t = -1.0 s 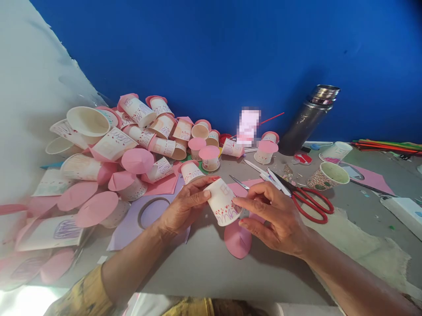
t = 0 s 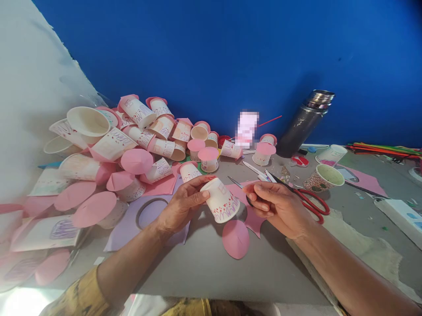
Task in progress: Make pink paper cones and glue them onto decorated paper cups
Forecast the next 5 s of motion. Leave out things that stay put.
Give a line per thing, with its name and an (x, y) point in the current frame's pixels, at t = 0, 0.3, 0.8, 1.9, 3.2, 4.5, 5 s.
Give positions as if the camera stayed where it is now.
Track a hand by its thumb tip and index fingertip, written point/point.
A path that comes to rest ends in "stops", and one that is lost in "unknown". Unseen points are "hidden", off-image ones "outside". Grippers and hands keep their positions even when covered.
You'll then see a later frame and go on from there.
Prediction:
pink paper cone: (235, 238) (235, 238) (235, 238) (243, 239) (222, 214) (234, 213) (232, 239)
white glue stick with blue label: (264, 177) (264, 177) (264, 177) (267, 181) (237, 222) (256, 209) (242, 199)
left hand: (211, 192)/(216, 179) (220, 205)/(221, 182) (225, 208)/(222, 182) (235, 249)/(254, 240) (227, 227)/(228, 195) (222, 215)/(226, 195) (231, 220)/(240, 232)
right hand: (253, 186)/(245, 193) (254, 184)/(250, 190) (250, 182)/(245, 190) (267, 173)/(267, 180) (239, 219)/(239, 217) (250, 203)/(252, 210) (251, 196)/(242, 200)

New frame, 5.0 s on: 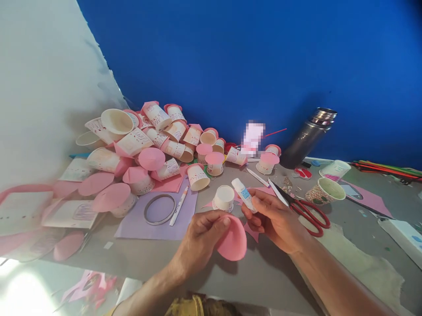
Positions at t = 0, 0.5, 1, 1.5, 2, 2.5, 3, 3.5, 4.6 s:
pink paper cone: (231, 238) (225, 244) (225, 244) (225, 244) (225, 244) (225, 244) (225, 244) (225, 244) (221, 227)
white glue stick with blue label: (244, 195) (233, 208) (225, 210) (225, 213) (229, 211) (228, 212) (225, 213) (225, 216) (235, 204)
left hand: (232, 217)/(239, 230) (234, 215)/(234, 203) (231, 215)/(234, 211) (230, 215)/(233, 213) (223, 211)/(227, 202) (212, 205)/(217, 200) (222, 215)/(227, 205) (221, 215)/(226, 208) (213, 219)/(209, 226)
right hand: (252, 197)/(243, 201) (236, 222)/(233, 212) (234, 221)/(235, 230) (237, 214)/(233, 237) (233, 224)/(238, 231) (232, 227)/(235, 226) (234, 223)/(234, 232) (229, 230)/(236, 233) (239, 214)/(237, 211)

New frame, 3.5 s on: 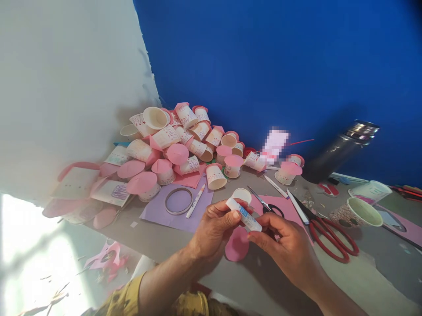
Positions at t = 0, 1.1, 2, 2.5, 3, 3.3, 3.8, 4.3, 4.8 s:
pink paper cone: (237, 245) (235, 228) (240, 224) (235, 223) (242, 221) stops
white glue stick with blue label: (244, 216) (253, 207) (253, 222) (248, 224) (254, 220) (246, 224) (248, 223) (246, 224) (252, 220)
left hand: (243, 213)/(246, 209) (229, 218)/(225, 224) (230, 226)/(238, 202) (229, 213)/(234, 201) (233, 221)/(238, 200) (234, 208)/(237, 210) (230, 212)/(236, 214) (232, 211)/(236, 220) (234, 217)/(240, 214)
right hand: (247, 230)/(252, 235) (258, 218)/(255, 214) (253, 222)/(254, 226) (251, 227)/(248, 225) (252, 218)/(256, 221) (251, 223)/(247, 221) (251, 222)/(249, 221) (248, 225)/(246, 223) (252, 219)/(252, 221)

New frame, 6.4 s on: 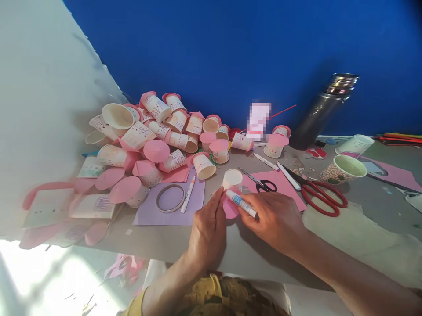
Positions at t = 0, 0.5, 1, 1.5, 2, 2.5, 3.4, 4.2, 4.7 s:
decorated white paper cup: (232, 180) (232, 180) (232, 180) (232, 180) (232, 180) (232, 180) (236, 183) (241, 189) (236, 186)
pink paper cone: (231, 205) (233, 203) (231, 206) (227, 212) (230, 208) (229, 211) (224, 226) stops
white glue stick with blue label: (241, 204) (242, 202) (238, 207) (235, 211) (239, 206) (239, 205) (257, 181) (269, 175) (258, 187)
left hand: (220, 204)/(225, 190) (226, 207)/(229, 193) (222, 202)/(230, 197) (221, 200)/(228, 193) (223, 208)/(222, 190) (216, 205)/(221, 188) (239, 194)/(237, 176) (234, 198)/(243, 179) (230, 196)/(239, 178)
right hand: (243, 203)/(242, 200) (242, 201)/(246, 203) (241, 206)/(243, 207) (236, 211)/(237, 211) (239, 205)/(242, 206) (239, 205)/(246, 211) (257, 182)/(257, 180) (267, 172)/(270, 175) (258, 187)/(259, 186)

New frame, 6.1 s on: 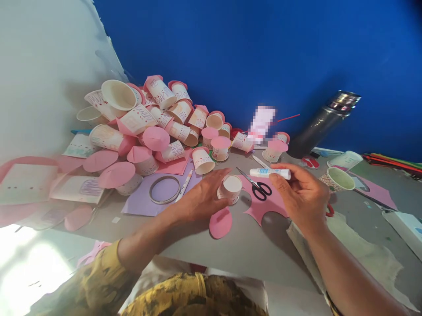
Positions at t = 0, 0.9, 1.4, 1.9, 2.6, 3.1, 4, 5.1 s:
decorated white paper cup: (229, 189) (235, 197) stops
pink paper cone: (221, 223) (233, 180) (231, 180) (231, 181) (236, 184) (237, 185) (230, 183) (231, 185)
white glue stick with blue label: (270, 174) (262, 189) (258, 195) (257, 196) (249, 199) (249, 199) (255, 197) (249, 201)
left hand: (228, 199)/(233, 170) (229, 172)/(226, 172) (229, 174)/(222, 173) (224, 172)/(224, 166) (239, 185)/(243, 177) (240, 186)/(245, 178) (222, 174)/(221, 172) (228, 177)/(224, 174)
right hand: (272, 174)/(271, 170) (256, 175)/(253, 181) (247, 180)/(245, 188) (244, 183)/(245, 188) (239, 193)/(236, 182) (240, 194)/(234, 182) (243, 184)/(240, 181) (236, 197)/(232, 181)

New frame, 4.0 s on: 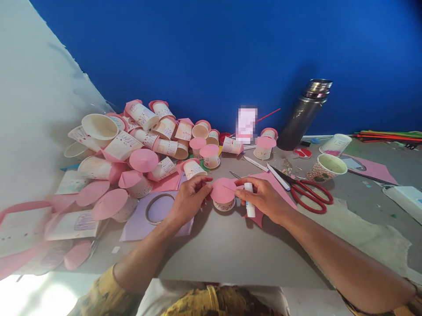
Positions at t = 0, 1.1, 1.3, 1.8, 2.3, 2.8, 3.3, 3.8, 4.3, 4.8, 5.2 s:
left hand: (212, 184)/(213, 181) (219, 185)/(215, 182) (218, 185)/(216, 182) (218, 187)/(216, 183) (220, 187)/(216, 183) (213, 186)/(215, 180) (223, 195)/(223, 182) (225, 198)/(227, 184) (217, 193)/(223, 181) (219, 193)/(222, 186) (220, 193)/(224, 185)
right hand: (234, 190)/(233, 186) (230, 204)/(226, 188) (231, 204)/(226, 189) (245, 188)/(237, 179) (230, 193)/(228, 185) (229, 194)/(227, 187) (231, 193)/(229, 184) (232, 197)/(232, 188) (238, 193)/(238, 186) (236, 192)/(240, 181) (234, 195)/(238, 182)

